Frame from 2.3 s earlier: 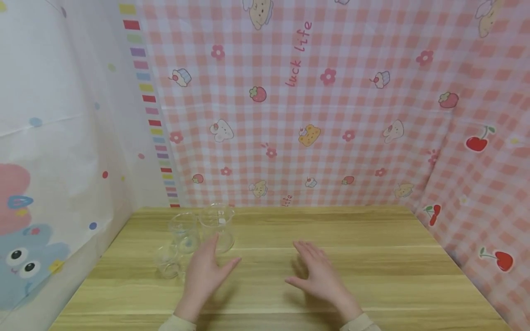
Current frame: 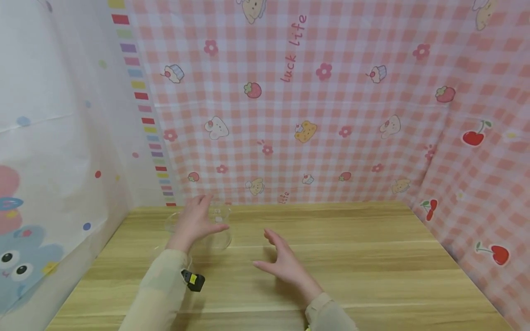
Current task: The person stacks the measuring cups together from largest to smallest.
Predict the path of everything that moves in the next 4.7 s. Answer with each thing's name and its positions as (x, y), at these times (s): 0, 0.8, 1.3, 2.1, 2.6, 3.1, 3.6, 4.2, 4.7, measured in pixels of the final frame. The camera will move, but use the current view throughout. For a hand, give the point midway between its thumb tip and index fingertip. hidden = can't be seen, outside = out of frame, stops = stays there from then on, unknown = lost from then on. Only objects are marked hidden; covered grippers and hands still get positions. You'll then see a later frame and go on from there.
large clear measuring cup: (215, 227) (216, 226) (219, 230) (239, 238) (250, 243) (261, 244) (271, 243) stops
left hand: (222, 207) (223, 208) (226, 213) (242, 220) (251, 225) (262, 225) (273, 226) (279, 229) (281, 229)
right hand: (259, 241) (255, 240) (252, 238) (249, 234) (249, 234) (259, 234) (270, 234) (276, 236) (277, 237)

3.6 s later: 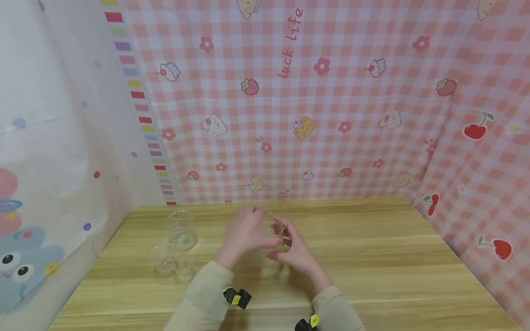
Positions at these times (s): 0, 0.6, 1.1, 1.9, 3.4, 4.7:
left hand: (273, 224) (279, 227) (280, 227) (278, 229) (247, 227) (210, 210)

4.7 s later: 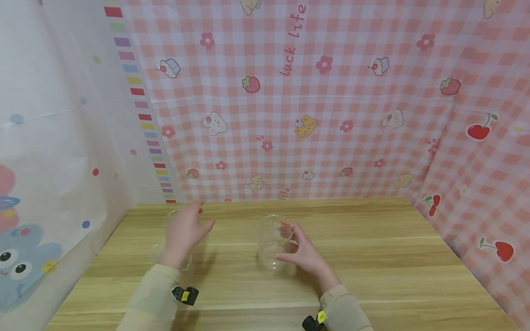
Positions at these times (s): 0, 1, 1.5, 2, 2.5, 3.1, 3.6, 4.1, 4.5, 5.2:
medium clear measuring cup: (182, 230) (182, 230) (182, 230) (182, 230) (183, 232) (184, 232) (187, 232) (195, 231) (205, 232) (218, 233)
left hand: (210, 209) (199, 206) (196, 208) (194, 213) (193, 217) (192, 220) (195, 214) (201, 213) (211, 212) (222, 215)

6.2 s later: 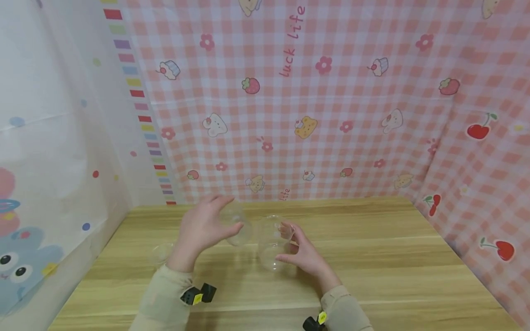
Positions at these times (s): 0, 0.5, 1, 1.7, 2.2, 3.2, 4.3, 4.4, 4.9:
medium clear measuring cup: (234, 224) (239, 215) (252, 212) (270, 215) (274, 222) (276, 234) (278, 238) stops
left hand: (238, 209) (246, 202) (259, 199) (276, 204) (280, 209) (281, 221) (283, 227) stops

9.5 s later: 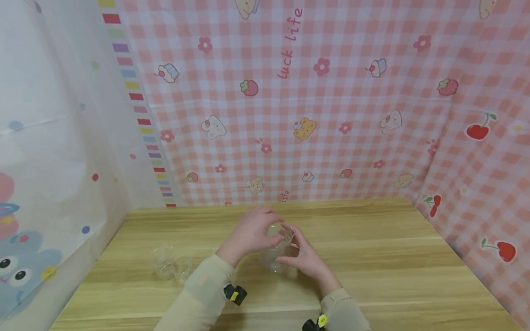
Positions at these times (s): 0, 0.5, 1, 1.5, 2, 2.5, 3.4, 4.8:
left hand: (282, 227) (280, 227) (274, 229) (265, 233) (251, 237) (231, 240) (195, 238) (170, 243)

